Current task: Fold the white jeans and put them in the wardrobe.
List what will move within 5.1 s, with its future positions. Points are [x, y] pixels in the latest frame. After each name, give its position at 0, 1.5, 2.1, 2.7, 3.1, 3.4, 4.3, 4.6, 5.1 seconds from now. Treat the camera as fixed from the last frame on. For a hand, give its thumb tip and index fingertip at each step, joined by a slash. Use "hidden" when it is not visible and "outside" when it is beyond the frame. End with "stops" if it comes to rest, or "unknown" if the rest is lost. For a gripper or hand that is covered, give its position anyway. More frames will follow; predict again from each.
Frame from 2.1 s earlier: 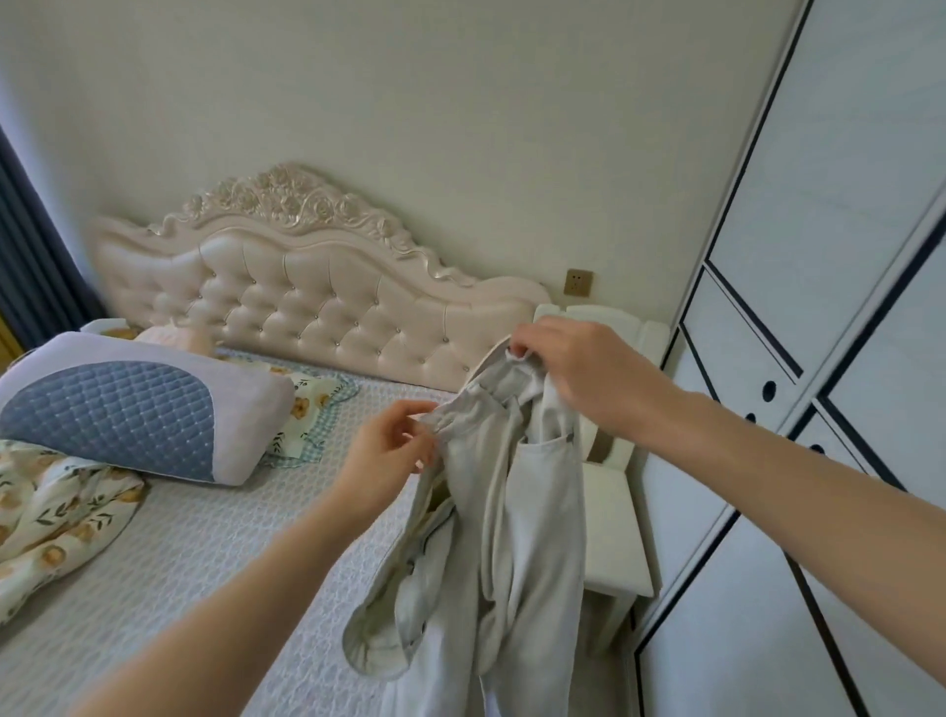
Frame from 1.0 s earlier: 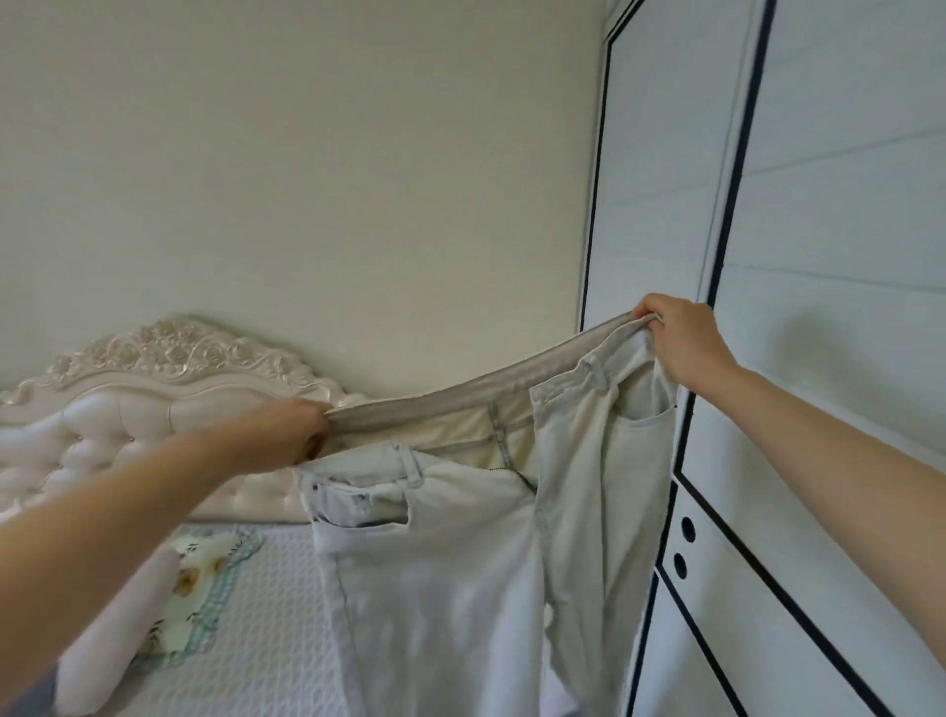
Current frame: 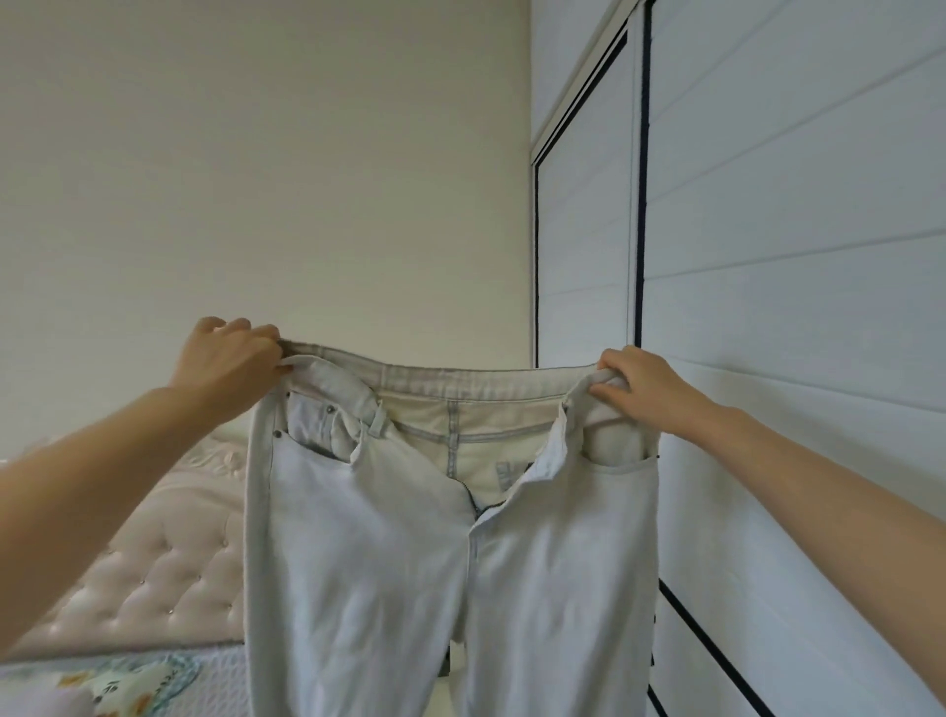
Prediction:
white jeans: [458, 562] [515, 564] [501, 583] [484, 596] [477, 595] [484, 587] [489, 598] [481, 591] [420, 543]
left hand: [287, 358]/[272, 361] [459, 648]/[427, 617] [421, 637]/[427, 627] [319, 603]/[365, 597] [356, 538]/[417, 504] [415, 587]/[394, 580] [413, 612]/[397, 631] [370, 548]/[337, 570] [338, 343]/[314, 360]
right hand: [592, 389]/[605, 387] [533, 322]/[532, 324] [512, 343]/[514, 343] [499, 361]/[508, 356] [497, 350]/[507, 347] [477, 343]/[484, 340] [484, 341]/[496, 335] [511, 347]/[523, 341] [568, 344]/[538, 317]

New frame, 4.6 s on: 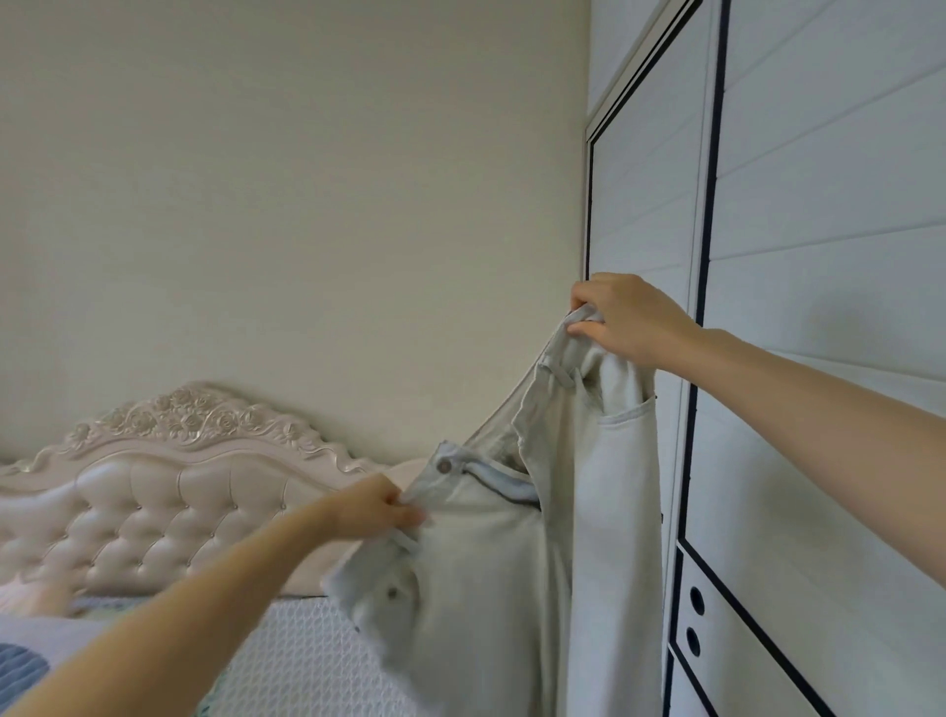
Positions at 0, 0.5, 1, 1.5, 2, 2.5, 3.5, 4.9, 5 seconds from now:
white jeans: [532, 562] [474, 512] [432, 489] [390, 466] [320, 556] [274, 630] [288, 646] [287, 700] [287, 705]
left hand: [425, 514]/[394, 532] [399, 318]/[376, 333] [360, 291]/[319, 300] [308, 223]/[201, 205] [236, 410]/[171, 419] [200, 538]/[168, 557] [214, 627]/[211, 627] [240, 656]/[242, 648] [237, 674]/[238, 660]
right hand: [568, 325]/[582, 320] [627, 324]/[597, 295] [546, 306]/[584, 298] [506, 242]/[560, 245] [402, 395]/[440, 392] [314, 499]/[340, 489] [306, 573]/[322, 562] [272, 626]/[271, 628] [270, 633]/[269, 635]

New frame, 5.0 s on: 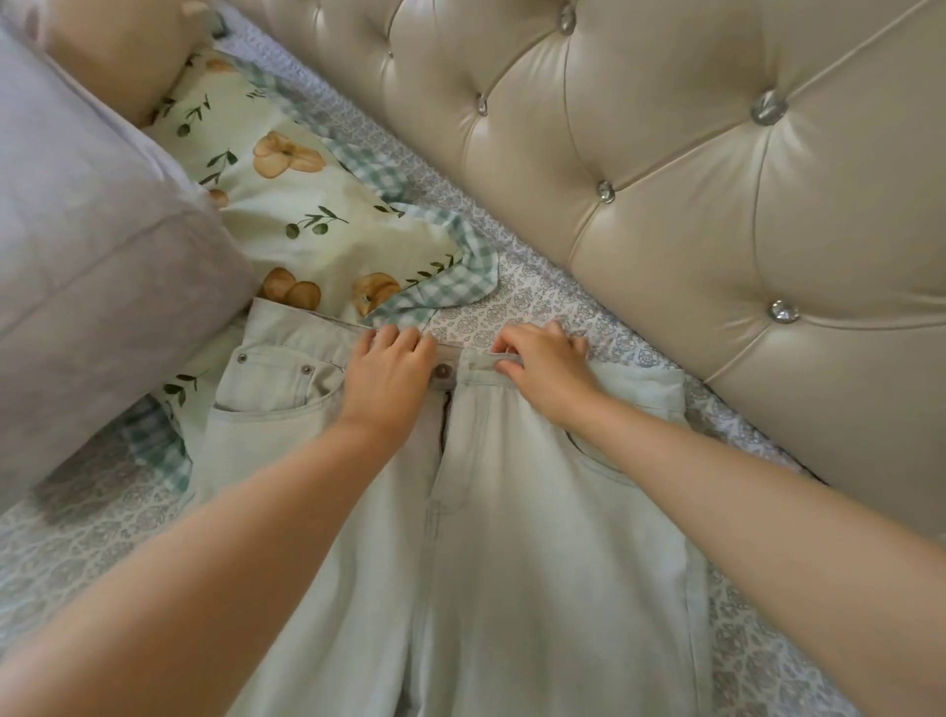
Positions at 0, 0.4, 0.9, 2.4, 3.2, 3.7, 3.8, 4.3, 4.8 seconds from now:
white jeans: [458, 554] [454, 568] [469, 628] outside [247, 692] [260, 695] [255, 698] outside outside
left hand: [405, 386]/[414, 359] [463, 454]/[458, 446] [490, 517]/[488, 474] outside [123, 663]/[115, 678] [114, 655]/[106, 694] [114, 654]/[103, 694] [116, 706]/[100, 699] outside
right hand: [493, 352]/[491, 351] [512, 348]/[511, 335] [661, 448]/[684, 414] [358, 331]/[361, 348] [218, 370]/[238, 390] [232, 356]/[301, 311] [251, 340]/[296, 307] [288, 359]/[295, 291] outside/[51, 688]

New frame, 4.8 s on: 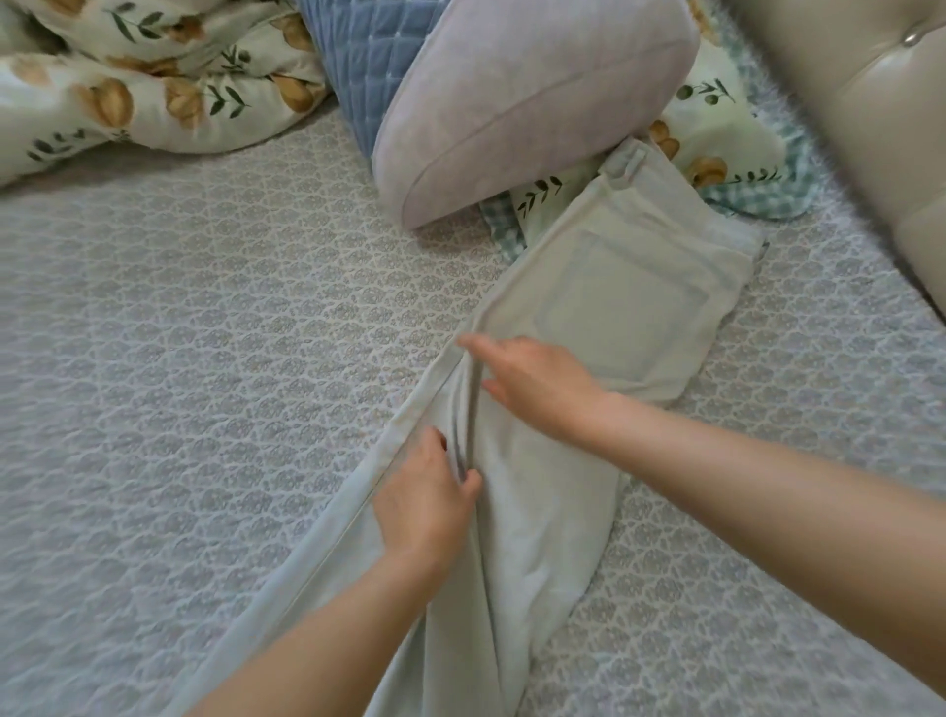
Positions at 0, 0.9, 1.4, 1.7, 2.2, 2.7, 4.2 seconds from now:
white jeans: [510, 480] [455, 548] [432, 558] [418, 547] [387, 560] [380, 597] [311, 692]
left hand: [470, 459]/[444, 455] [275, 629]/[270, 626] [250, 630]/[239, 650] [206, 607]/[196, 624] [178, 682]/outside outside outside
right hand: [489, 374]/[461, 334] [447, 508]/[464, 476] [385, 552]/[356, 540] [364, 521]/[335, 530] [326, 530]/[299, 515] outside/[304, 707] outside

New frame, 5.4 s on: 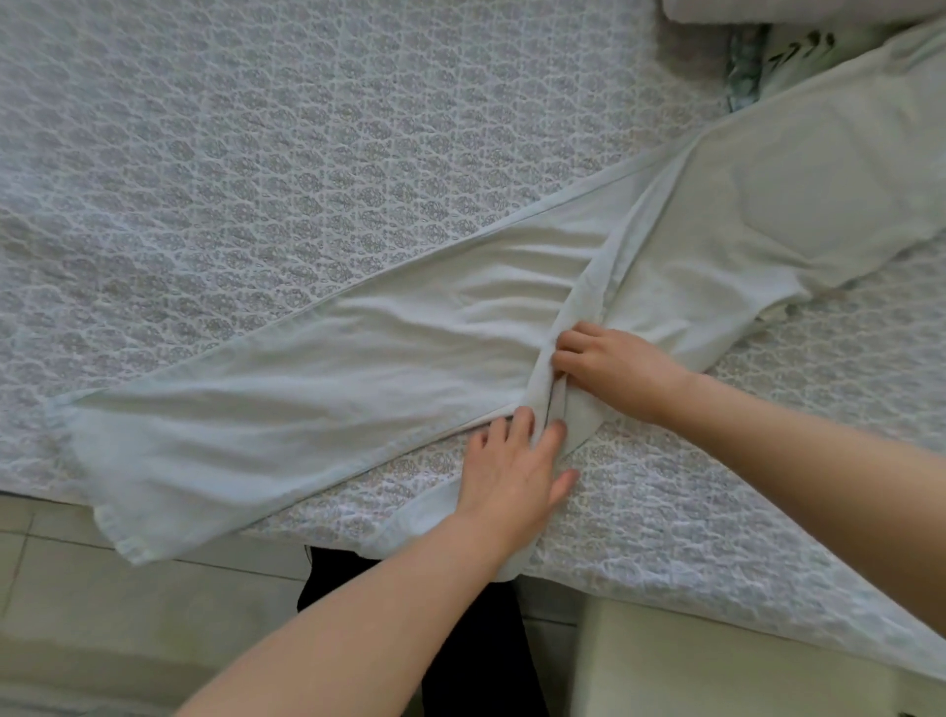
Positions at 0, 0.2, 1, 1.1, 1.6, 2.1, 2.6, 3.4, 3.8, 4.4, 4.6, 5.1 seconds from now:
white jeans: [584, 296] [590, 297] [563, 301] [562, 298] [546, 302] [529, 304] [514, 301] [461, 318] [423, 321] [464, 307] [487, 309] [487, 301]
left hand: [574, 465]/[551, 429] [578, 452]/[530, 416] [448, 414]/[462, 411] [420, 400]/[443, 387] [394, 375]/[388, 376] [403, 412]/[398, 398] [342, 465]/[349, 446] [130, 477]/[158, 483] [52, 502]/[118, 499] [96, 385]/[93, 394] [95, 386]/[92, 398] [107, 401]/[119, 396]
right hand: [573, 376]/[567, 370] [546, 374]/[551, 367] [506, 297]/[523, 298] [494, 286]/[509, 290] [488, 310]/[461, 285] [450, 347]/[432, 333] [421, 297]/[400, 300] [399, 302]/[397, 299] [353, 274]/[377, 275] [391, 271]/[372, 252] [406, 329]/[381, 307] [422, 399]/[427, 408]

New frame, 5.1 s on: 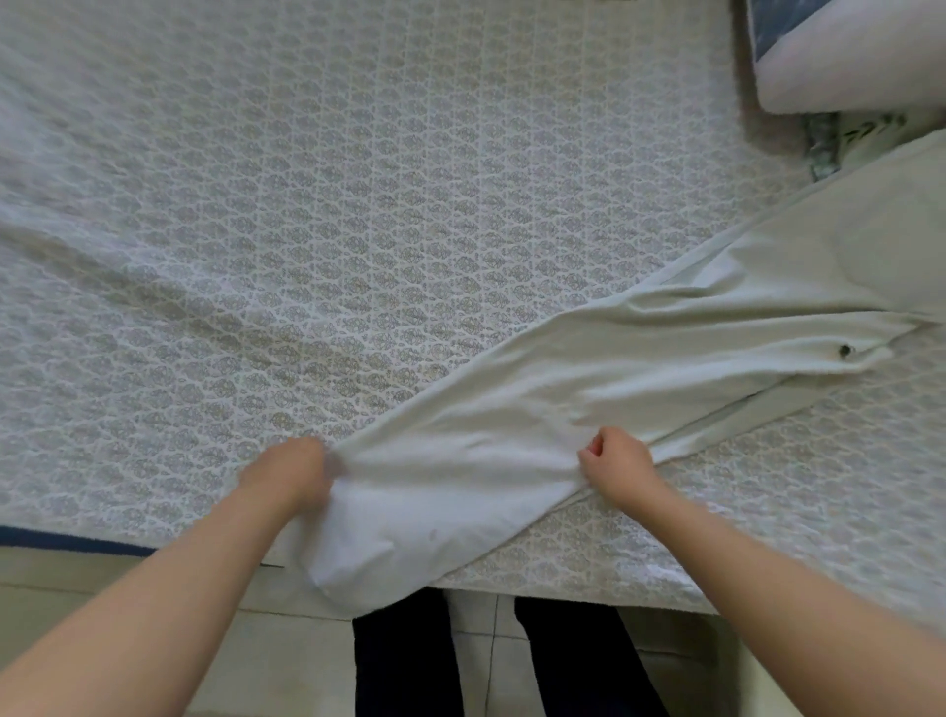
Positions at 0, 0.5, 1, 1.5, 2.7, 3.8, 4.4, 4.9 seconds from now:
white jeans: [650, 362] [639, 359] [658, 375] [687, 366] [720, 336] [653, 376] [619, 396] [616, 405]
left hand: [315, 473]/[319, 466] [363, 444]/[364, 446] [428, 405]/[415, 412] [511, 377]/[502, 364] [658, 289]/[639, 294] [448, 423]/[445, 428] [433, 417]/[420, 426] [403, 461]/[388, 458]
right hand: [587, 450]/[592, 458] [619, 436]/[633, 442] [616, 443]/[611, 460] [683, 430]/[677, 438] [751, 402]/[749, 412] [570, 484]/[557, 502] [541, 513]/[526, 534] [465, 542]/[464, 537]

